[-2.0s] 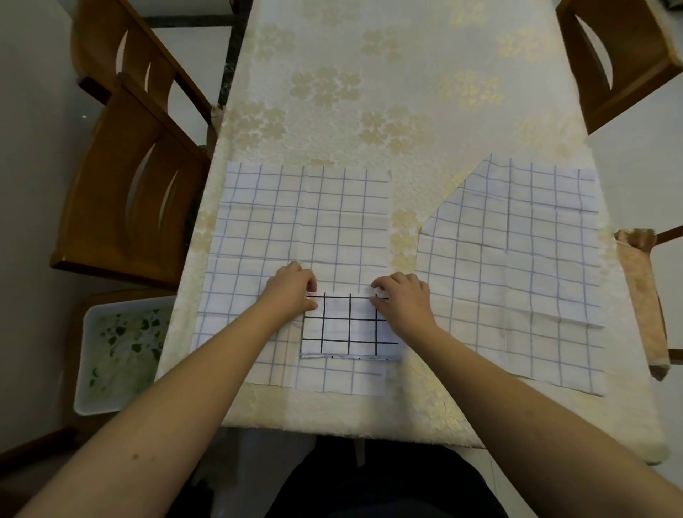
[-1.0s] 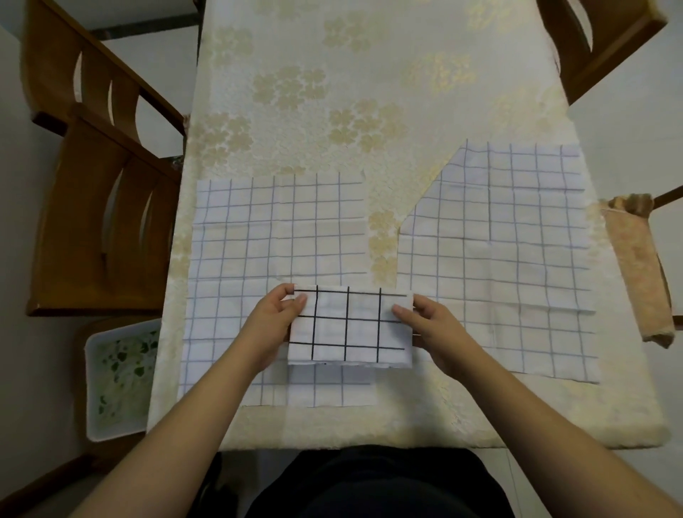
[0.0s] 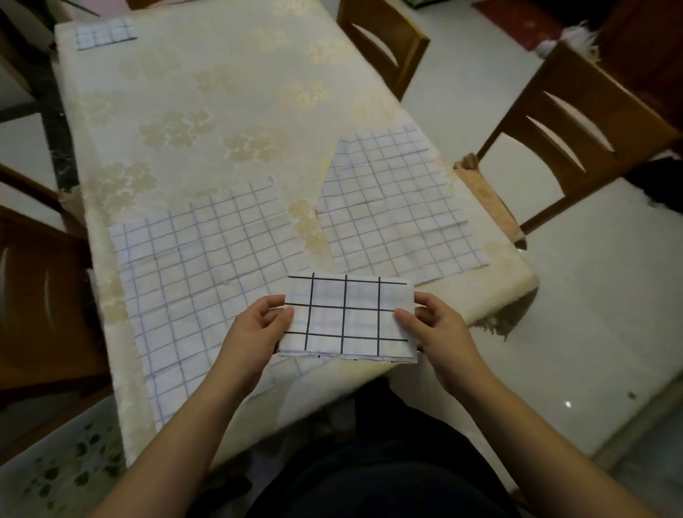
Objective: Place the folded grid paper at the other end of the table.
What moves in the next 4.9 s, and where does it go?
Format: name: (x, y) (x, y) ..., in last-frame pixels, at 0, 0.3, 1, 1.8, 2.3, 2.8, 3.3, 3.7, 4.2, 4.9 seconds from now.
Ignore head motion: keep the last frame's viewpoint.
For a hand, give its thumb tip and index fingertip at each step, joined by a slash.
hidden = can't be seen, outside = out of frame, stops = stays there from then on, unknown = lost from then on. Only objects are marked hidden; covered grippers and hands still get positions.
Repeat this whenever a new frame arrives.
folded white paper with black grid: (348, 318) (403, 326) (652, 384) outside outside outside outside outside outside outside
left hand: (290, 306)/(289, 297) (346, 304)/(347, 291) (598, 349)/(602, 329) (659, 277)/(656, 259) outside outside outside outside outside outside
right hand: (395, 312)/(396, 297) (455, 333)/(460, 311) outside outside outside outside outside outside outside outside

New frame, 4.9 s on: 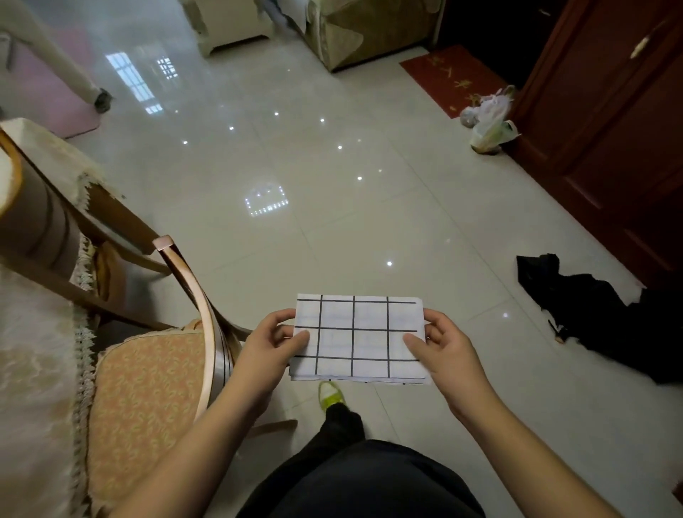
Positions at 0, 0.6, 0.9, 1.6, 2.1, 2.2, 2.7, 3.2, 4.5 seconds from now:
folded white paper with black grid: (359, 339) (294, 234) (297, 200) (283, 126) (211, 104) (197, 100) (175, 69) (148, 40) (46, 22)
left hand: (305, 333)/(302, 313) (250, 243)/(247, 226) (255, 212)/(255, 200) (249, 139)/(244, 129) (181, 120)/(175, 113) (168, 116)/(162, 110) (150, 80)/(142, 77) (126, 53)/(118, 50) (25, 33)/(15, 32)
right hand: (406, 336)/(409, 312) (334, 222)/(329, 205) (331, 187)/(325, 173) (309, 113)/(302, 104) (233, 88)/(226, 81) (220, 84)/(212, 77) (194, 57)/(187, 52) (163, 27)/(156, 23) (59, 10)/(53, 8)

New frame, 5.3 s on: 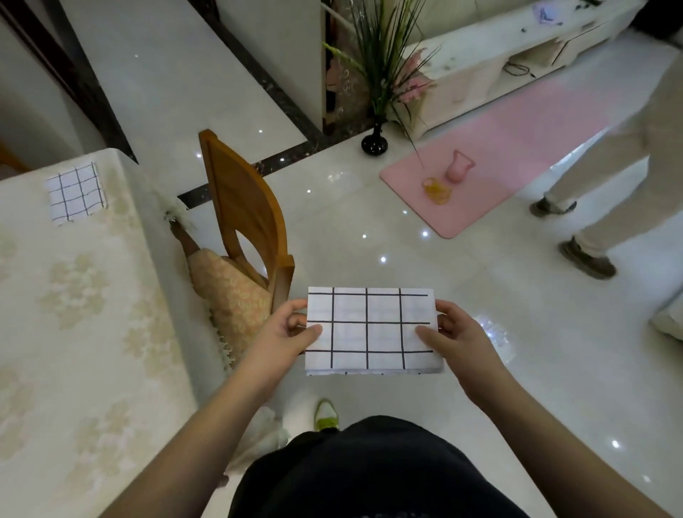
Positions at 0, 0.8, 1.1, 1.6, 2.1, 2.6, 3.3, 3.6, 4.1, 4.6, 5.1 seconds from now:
folded white paper with black grid: (372, 330) (387, 165) (376, 126) (311, 86) (264, 59) (225, 27) (124, 55) (85, 71) (60, 122) (71, 173) (79, 192)
left hand: (322, 325)/(319, 300) (348, 161)/(342, 146) (341, 127)/(333, 114) (281, 88)/(273, 78) (238, 64)/(229, 60) (203, 31)/(191, 28) (107, 74)/(92, 70) (72, 91)/(53, 88) (48, 138)/(40, 146) (64, 196)/(65, 201) (74, 217)/(71, 226)
right hand: (419, 328)/(419, 304) (424, 158)/(421, 142) (408, 116)/(405, 103) (337, 73)/(330, 63) (283, 45)/(276, 35) (240, 14)/(232, 9) (133, 34)/(118, 30) (91, 51)/(77, 51) (54, 105)/(42, 112) (60, 156)/(57, 161) (63, 173)/(61, 172)

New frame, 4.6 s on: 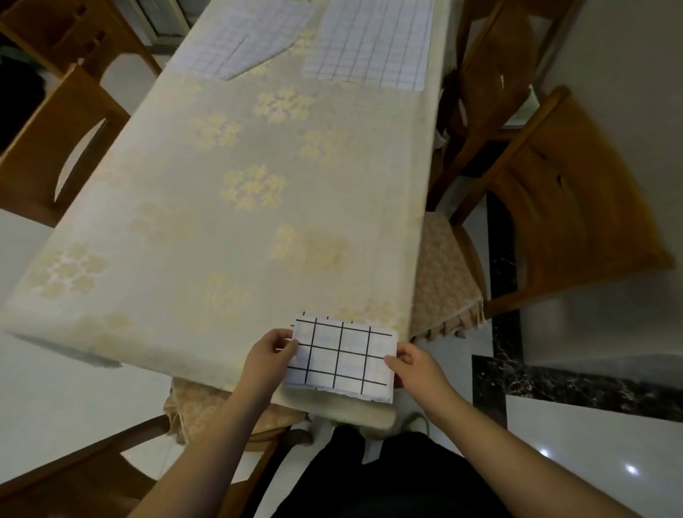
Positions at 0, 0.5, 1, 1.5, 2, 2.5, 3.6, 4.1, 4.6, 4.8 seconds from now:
folded white paper with black grid: (343, 359) (332, 353) (329, 347) stops
left hand: (294, 338)/(297, 336) (291, 332)/(287, 324) (322, 344)/(324, 316) (311, 351)/(303, 311) (308, 353)/(298, 313) (311, 326)/(301, 299) outside outside outside outside
right hand: (385, 359)/(380, 352) (371, 348)/(376, 347) (331, 347)/(336, 321) (340, 356)/(366, 326) (347, 365)/(367, 319) (377, 365)/(383, 338) outside/(315, 496) outside outside outside

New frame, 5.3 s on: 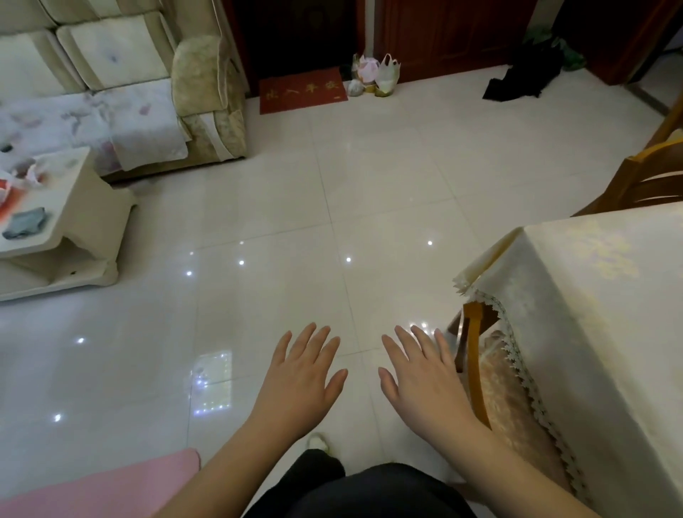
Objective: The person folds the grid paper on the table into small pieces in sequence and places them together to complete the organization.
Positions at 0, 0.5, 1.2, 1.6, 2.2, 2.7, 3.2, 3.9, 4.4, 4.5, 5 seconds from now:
left hand: (342, 361)/(330, 355) (305, 252)/(305, 247) (375, 150)/(380, 149) (416, 122)/(415, 123) (420, 72)/(423, 79) (466, 61)/(466, 67) (507, 38)/(505, 42) (527, 8)/(528, 16) (594, 7)/(597, 15) (608, 3)/(613, 10) outside
right hand: (384, 369)/(392, 355) (339, 258)/(354, 256) (399, 172)/(410, 174) (440, 131)/(450, 136) (435, 79)/(445, 88) (478, 67)/(484, 78) (517, 40)/(522, 52) (538, 13)/(543, 26) (602, 15)/(605, 30) (616, 11)/(618, 26) outside/(661, 13)

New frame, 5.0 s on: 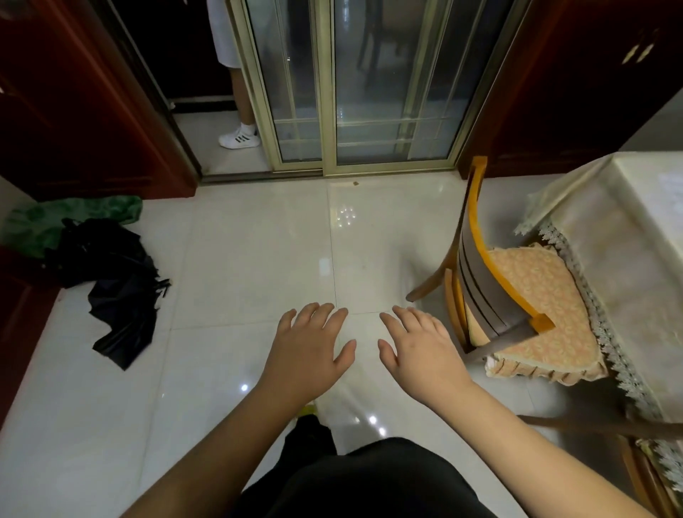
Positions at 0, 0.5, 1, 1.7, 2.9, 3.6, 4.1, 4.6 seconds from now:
left hand: (352, 341)/(340, 319) (320, 219)/(323, 212) (397, 133)/(400, 125) (435, 53)/(445, 50) outside outside outside outside
right hand: (384, 341)/(390, 327) (356, 227)/(368, 228) (413, 148)/(420, 157) (446, 73)/(457, 72) (619, 12)/(628, 27) outside outside outside

